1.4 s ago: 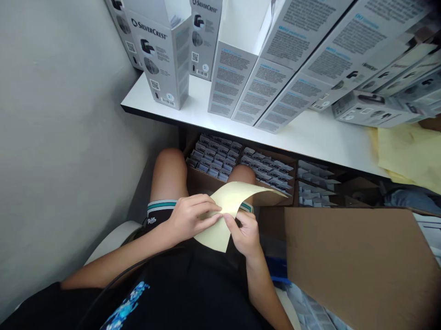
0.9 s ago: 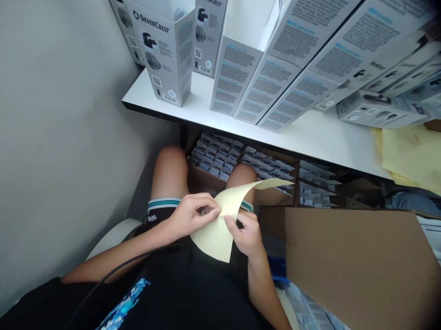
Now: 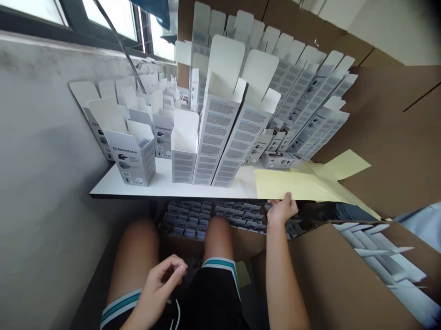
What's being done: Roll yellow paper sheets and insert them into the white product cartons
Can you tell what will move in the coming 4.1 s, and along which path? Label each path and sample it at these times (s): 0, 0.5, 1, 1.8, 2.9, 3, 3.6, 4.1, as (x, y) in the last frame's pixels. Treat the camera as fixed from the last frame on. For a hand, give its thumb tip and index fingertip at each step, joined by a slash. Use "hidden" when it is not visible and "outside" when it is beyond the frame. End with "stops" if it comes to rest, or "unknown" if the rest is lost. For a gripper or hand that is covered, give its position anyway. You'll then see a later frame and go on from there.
yellow sticker backing sheet: (291, 186) (277, 193) stops
white SilverCrest carton: (134, 154) (134, 154) (134, 154) (138, 155) (155, 220) (155, 223) (151, 222) (150, 223)
clear round seal sticker: (186, 270) (186, 265) (202, 256) (213, 257) (193, 260) (187, 264) (163, 273) (164, 279)
left hand: (187, 265)/(184, 277) (187, 260)/(184, 272) (198, 251)/(198, 260) (151, 177)/(112, 151) (167, 278)/(150, 229) (166, 280)/(146, 228) (162, 279)/(142, 228) (162, 284)/(142, 228)
right hand: (290, 190)/(283, 193) (256, 203)/(258, 216) (204, 255)/(202, 264) (213, 255)/(211, 263) (199, 254)/(195, 261) (197, 259)/(191, 268) (169, 281)/(166, 288) (171, 283)/(168, 283)

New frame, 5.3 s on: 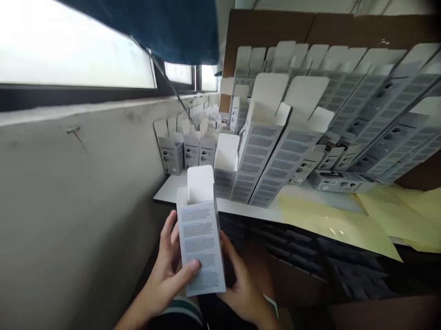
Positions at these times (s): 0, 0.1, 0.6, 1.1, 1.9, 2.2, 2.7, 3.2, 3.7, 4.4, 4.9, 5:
white SilverCrest carton: (201, 243) (204, 232) (218, 135) (220, 133) (222, 140) (224, 137) (227, 138) (230, 139) stops
white SilverCrest carton: (171, 153) (171, 153) (171, 153) (171, 153) (171, 153) (171, 153) (171, 153) (171, 153) (171, 153) (173, 161) (197, 171) (197, 172)
left hand: (195, 264)/(176, 213) (197, 247)/(175, 197) (219, 153)/(217, 129) (221, 148)/(222, 128) (220, 153)/(221, 129) (222, 151)/(221, 124) (223, 150)/(225, 127) (226, 151)/(228, 129) (226, 148)/(227, 120) (174, 152)/(172, 151) (197, 165)/(200, 159) (199, 166)/(202, 156)
right hand: (210, 283)/(221, 234) (216, 272)/(228, 232) (231, 280)/(234, 260) (240, 280)/(239, 263) (218, 189)/(224, 172) (222, 193)/(225, 168) (221, 206)/(221, 184) (220, 256)/(221, 233) (223, 274)/(224, 251) (224, 283)/(221, 270) (298, 236)/(292, 217) (305, 232)/(297, 214)

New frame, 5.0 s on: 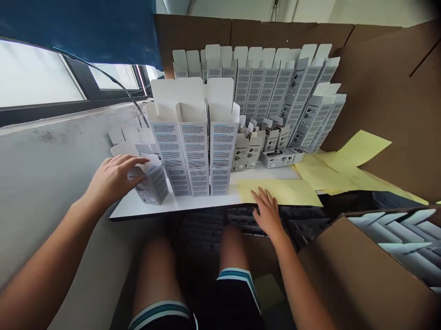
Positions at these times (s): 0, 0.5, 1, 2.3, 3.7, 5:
yellow sticker backing sheet: (279, 192) (257, 226) (218, 249) (163, 289) (195, 281) (203, 296)
left hand: (146, 173)/(148, 163) (206, 246)/(207, 233) (199, 270)/(194, 237) (175, 279)/(174, 281) (189, 274)/(191, 270) (196, 292)/(198, 297)
right hand: (258, 206)/(250, 193) (255, 248)/(242, 245) (236, 272)/(227, 269) (228, 267)/(218, 266) (208, 282)/(211, 300) (204, 300)/(213, 315)

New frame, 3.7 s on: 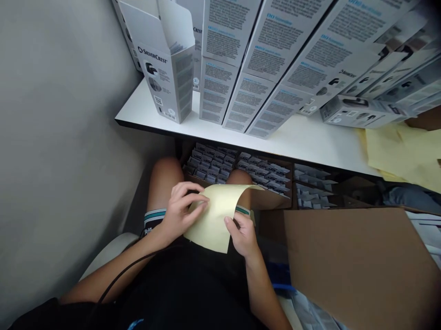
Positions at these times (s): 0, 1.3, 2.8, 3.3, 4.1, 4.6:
yellow sticker backing sheet: (215, 213) (218, 224) (315, 138) stops
white SilverCrest carton: (167, 73) (167, 73) (167, 73) (167, 73) (171, 141) (164, 159)
clear round seal sticker: hidden (218, 223) hidden (196, 177) (198, 195) (201, 222)
left hand: (207, 204)/(210, 201) (214, 221)/(214, 224) unknown
right hand: (225, 216)/(224, 228) (219, 227)/(228, 241) (269, 180)/(261, 182) (235, 199)/(229, 207) (212, 217)/(205, 196) (216, 219)/(210, 227)

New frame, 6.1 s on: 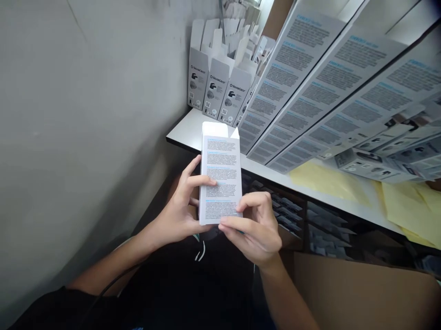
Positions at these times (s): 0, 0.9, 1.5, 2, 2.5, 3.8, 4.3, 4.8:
yellow sticker backing sheet: (329, 183) (329, 183) (323, 181) (332, 209) (334, 211) (336, 197) (319, 225) (281, 234)
white SilverCrest carton: (220, 179) (259, 204) (278, 197) (380, 165) (340, 145) stops
white SilverCrest carton: (216, 88) (216, 88) (216, 88) (216, 88) (216, 88) (210, 92) (217, 114) (217, 114)
left hand: (219, 224)/(215, 185) (233, 222)/(232, 180) (267, 225)/(262, 183) (355, 192)/(353, 154) (337, 159)/(329, 143) (216, 68)/(215, 63) (229, 104)/(239, 85) (271, 242)/(268, 232)
right hand: (226, 221)/(221, 222) (260, 242)/(271, 199) (315, 202)/(316, 182) (334, 227)/(334, 223) (343, 230)/(343, 224) (329, 217)/(326, 203) (318, 238)/(331, 227) unknown

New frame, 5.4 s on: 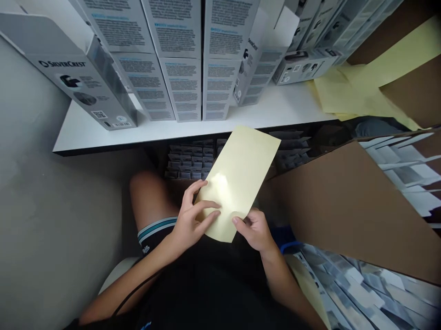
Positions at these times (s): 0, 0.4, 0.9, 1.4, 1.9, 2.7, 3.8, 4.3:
yellow sticker backing sheet: (236, 183) (225, 183) (244, 198) (247, 197) (233, 195) (321, 88) (318, 101) (318, 101)
white SilverCrest carton: (86, 87) (86, 87) (86, 87) (86, 87) (86, 87) (86, 87) (86, 87) (65, 101)
clear round seal sticker: hidden hidden hidden (219, 212) (212, 210) (203, 202) (213, 182) (211, 197)
left hand: (215, 211)/(217, 206) (210, 205)/(207, 190) (216, 208)/(220, 204) (216, 216)/(220, 213) (209, 209)/(213, 211) (199, 196)/(201, 207) (126, 137)/(59, 117) (90, 127)/outside
right hand: (232, 217)/(228, 224) (228, 218)/(224, 205) (227, 212)/(227, 193) (224, 218)/(222, 206) (220, 217)/(222, 200) (306, 95)/(303, 98) (211, 183)/(211, 185) (212, 193)/(210, 197)

